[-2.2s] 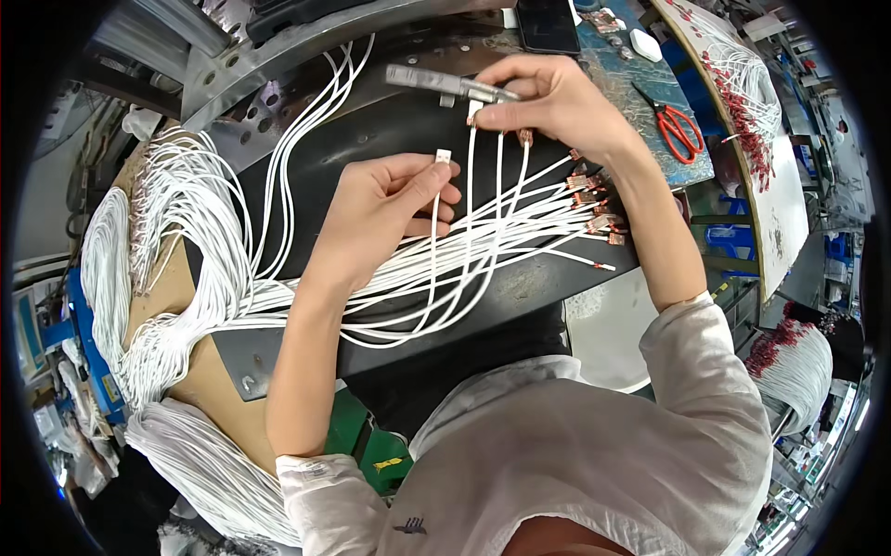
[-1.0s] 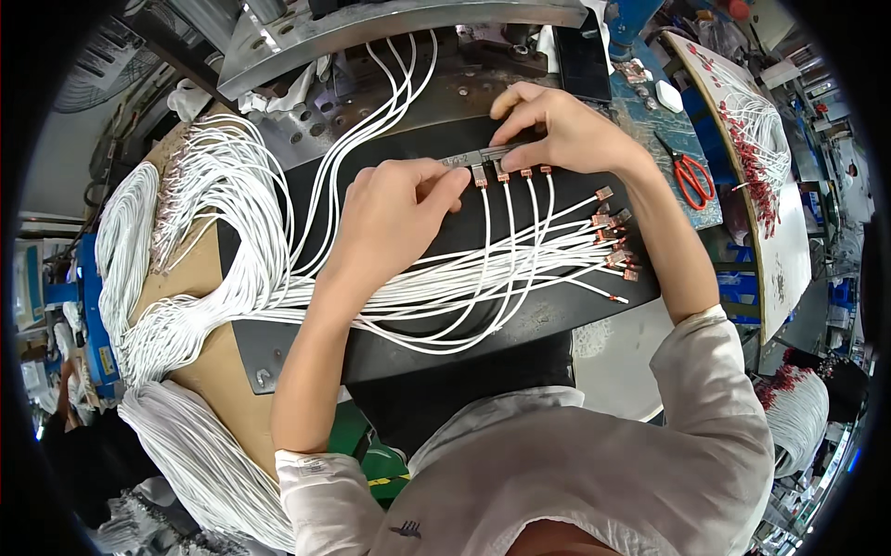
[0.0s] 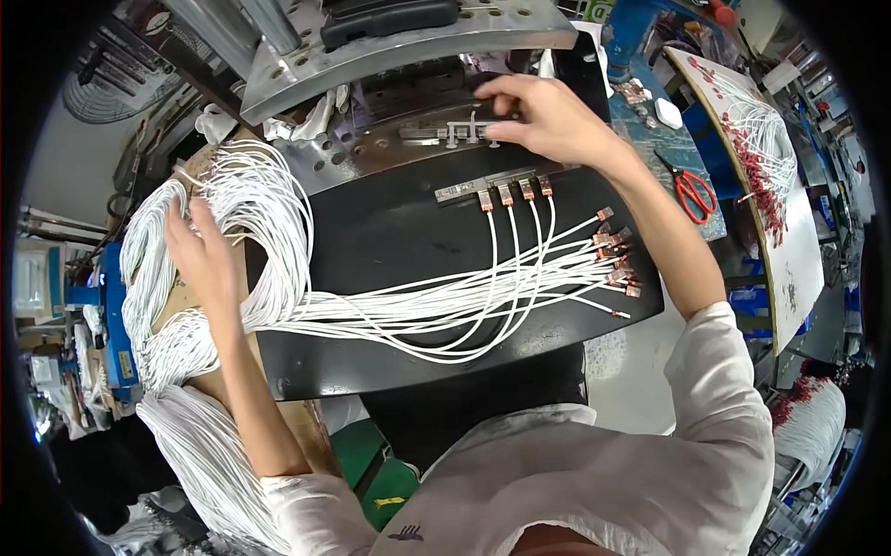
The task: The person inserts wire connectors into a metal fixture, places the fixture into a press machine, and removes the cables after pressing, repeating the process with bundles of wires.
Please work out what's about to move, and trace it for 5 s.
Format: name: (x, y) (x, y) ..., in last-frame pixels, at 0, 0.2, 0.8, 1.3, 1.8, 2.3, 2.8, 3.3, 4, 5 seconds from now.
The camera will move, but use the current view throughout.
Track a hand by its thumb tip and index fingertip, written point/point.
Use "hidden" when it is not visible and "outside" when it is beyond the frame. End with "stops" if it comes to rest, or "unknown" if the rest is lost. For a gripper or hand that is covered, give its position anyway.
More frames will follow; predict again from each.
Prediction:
metal fixture bar: (493, 182) (493, 182) (458, 140) hidden hidden hidden hidden hidden hidden hidden
metal fixture bar: (452, 133) (489, 130) stops
bunch of four white cables: (511, 299) (511, 299) (497, 228) (421, 212) (427, 209) (416, 197) stops
translucent plastic sprue: (471, 132) (523, 168) hidden hidden hidden hidden hidden hidden hidden hidden
left hand: (198, 204)/(199, 197) (395, 275)/(385, 241) (542, 239)/(516, 232) (453, 103)/(433, 112) (445, 88)/(408, 66) (401, 466)/(436, 449) (374, 387)/(374, 375) (443, 461)/(465, 425) (464, 277)/(459, 263) (466, 266)/(466, 255)
right hand: (495, 121)/(495, 110) (535, 154)/(537, 149) (513, 128)/(493, 116) (479, 45)/(468, 29) (477, 39)/(459, 33) (567, 440)/(531, 426) (586, 338)/(555, 331) (533, 459)/(500, 439) (592, 93)/(605, 59) (596, 100)/(610, 63)

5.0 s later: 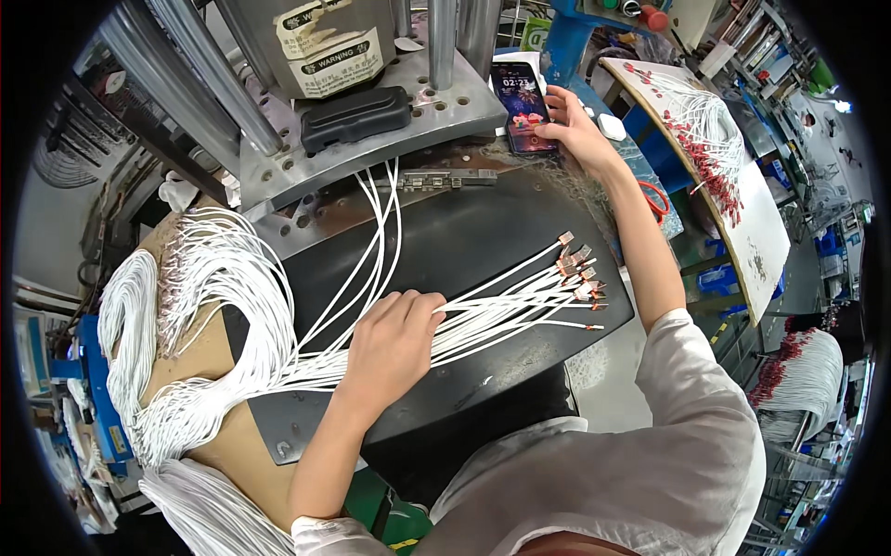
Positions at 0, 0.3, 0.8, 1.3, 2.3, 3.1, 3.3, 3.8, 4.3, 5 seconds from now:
bunch of four white cables: hidden hidden hidden hidden hidden hidden hidden hidden (427, 318) (458, 368)

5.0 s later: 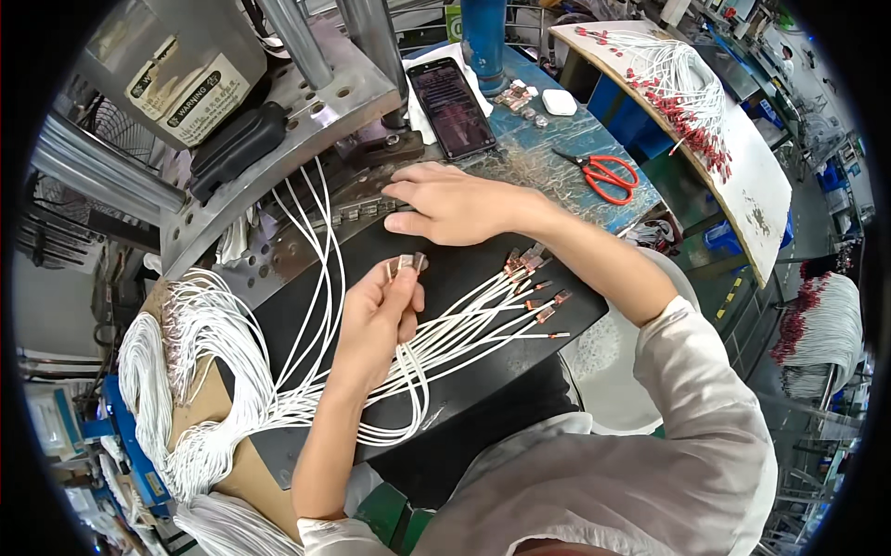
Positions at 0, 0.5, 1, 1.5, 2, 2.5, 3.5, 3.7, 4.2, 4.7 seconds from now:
metal fixture bar: (369, 210) (382, 215) (371, 227) (367, 234) (367, 234) (367, 232) (395, 216) (416, 228) (410, 248) (421, 244)
bunch of four white cables: (326, 292) (326, 292) (326, 292) (326, 292) (326, 292) (326, 292) (326, 292) (326, 292) (326, 292) (369, 284)
bunch of four white cables: (416, 389) (425, 381) (427, 381) (426, 383) (426, 382) (426, 382) (436, 373) (439, 372) stops
left hand: (422, 274)/(432, 277) (415, 283)/(415, 273) (419, 278)/(420, 272) (411, 276)/(409, 277) (408, 274)/(407, 272) (399, 270)/(407, 271) (410, 273)/(418, 269) (417, 263)/(424, 289) (370, 247)/(370, 250) (346, 196)/(338, 196)
right hand: (390, 233)/(387, 204) (412, 233)/(420, 226) (394, 234)/(399, 248) (393, 237)/(397, 247) (395, 240)/(398, 252) (398, 244)/(398, 248) (423, 242)/(414, 219) (443, 247)/(429, 229) (439, 217)/(420, 200) (390, 118)/(390, 96)

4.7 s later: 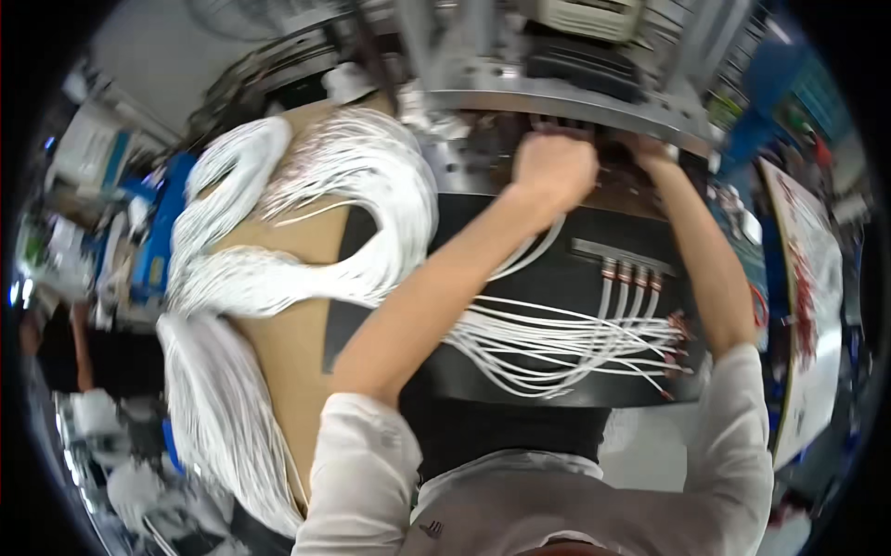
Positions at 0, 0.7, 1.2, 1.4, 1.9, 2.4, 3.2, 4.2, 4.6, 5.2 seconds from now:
metal fixture bar: (622, 257) (622, 257) (623, 252) (624, 253) (593, 188) hidden hidden hidden hidden hidden
bunch of four white cables: (529, 250) (389, 193) hidden hidden hidden hidden hidden hidden hidden hidden
bunch of four white cables: (585, 364) (585, 364) (582, 334) (581, 334) (583, 295) (517, 252) (523, 230) (523, 247) (533, 238) (533, 238)
left hand: (577, 171)/(567, 165) (434, 170)/(421, 159) (648, 328)/(642, 288) (644, 331)/(635, 292) (613, 315)/(608, 302) (583, 164)/(565, 164) (575, 143)/(545, 106) (591, 184)/(560, 137) (428, 440)/(455, 424) (403, 389)/(397, 374)
right hand: (622, 137)/(631, 121) (635, 174)/(635, 174) (673, 264)/(665, 249) (672, 266)/(669, 253) (639, 202)/(625, 192) (618, 113)/(615, 95) (562, 113)/(574, 95) (706, 260)/(695, 242) (582, 449)/(570, 433) (613, 403)/(584, 384)

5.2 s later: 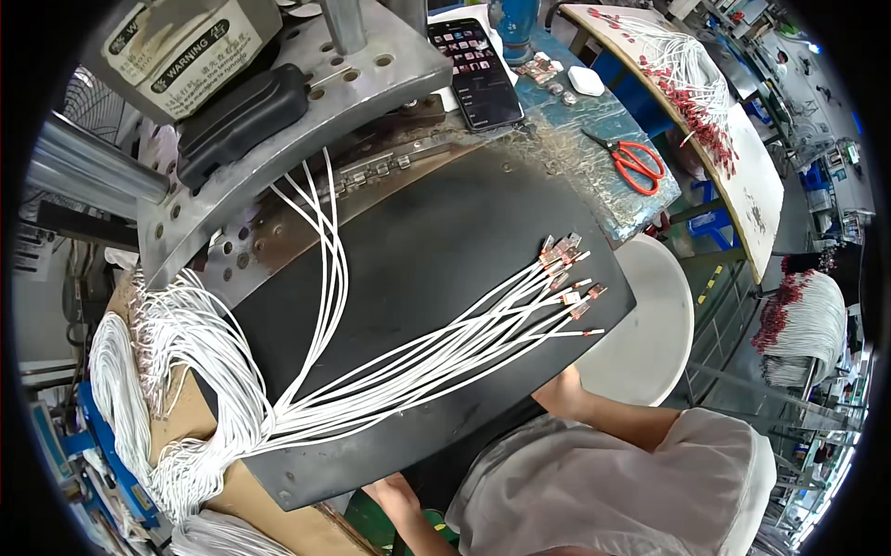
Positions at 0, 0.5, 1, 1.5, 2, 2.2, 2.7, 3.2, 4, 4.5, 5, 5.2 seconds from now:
metal fixture bar: (383, 164) (383, 164) (383, 164) (383, 164) (383, 164) (383, 164) (383, 164) (383, 164) (383, 164) (410, 181) (363, 217) (384, 196)
bunch of four white cables: hidden hidden hidden hidden (451, 321) (383, 302) (487, 387) (435, 396) stops
left hand: (364, 460)/(352, 447) (388, 460)/(389, 439) (357, 364)/(351, 337) (397, 377)/(391, 362) (367, 353)/(365, 343) (330, 345)/(326, 334) (492, 238)/(508, 244) (409, 277)/(422, 263) (429, 280)/(429, 267) (418, 264)/(414, 254) (427, 258)/(424, 255) (420, 268)/(417, 263)
right hand: (553, 342)/(513, 342) (542, 491)/(515, 485) (527, 96)/(515, 89) (521, 113)/(508, 106) (511, 303)/(499, 272) (492, 309)/(474, 282) (488, 208)/(453, 183) (493, 43)/(484, 37) (444, 134)/(431, 121) (433, 201)/(443, 182) (407, 213)/(405, 228) (417, 199)/(414, 218)

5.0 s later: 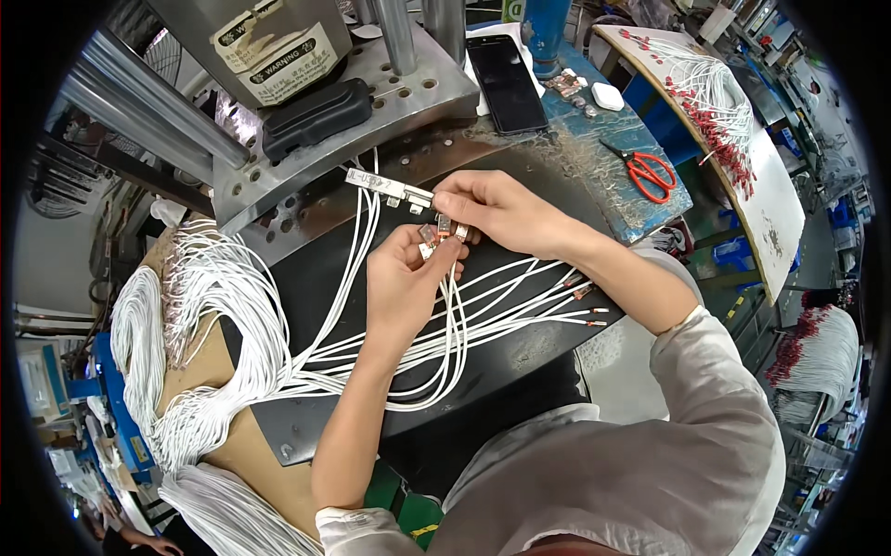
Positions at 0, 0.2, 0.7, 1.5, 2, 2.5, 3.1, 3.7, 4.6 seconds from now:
metal fixture bar: (404, 192) (423, 176) (418, 207) (442, 196) (453, 221) (460, 212) (460, 212) (447, 217) hidden
metal fixture bar: hidden hidden hidden hidden hidden hidden (365, 184) (397, 177) (397, 177)
bunch of four white cables: (352, 271) (352, 271) (352, 271) (352, 271) (352, 271) (364, 245) (233, 265) hidden hidden
bunch of four white cables: (454, 347) (450, 351) (453, 347) (456, 349) (469, 346) (467, 340) (467, 340) (459, 319) (363, 263)
left hand: (455, 238)/(453, 237) (448, 246)/(446, 243) (431, 237)/(443, 240) (430, 250)/(442, 248) (428, 254)/(434, 262) (381, 146)/(360, 147) (173, 296)/(171, 289) (511, 296)/(497, 271) (383, 146)/(361, 150)
right hand: (441, 196)/(438, 211) (451, 185)/(447, 203) (446, 230)/(437, 219) (460, 223)/(451, 203) (470, 237)/(454, 216) (373, 73)/(367, 66) (414, 157)/(414, 144) (505, 204)/(493, 188) (368, 85)/(368, 82)

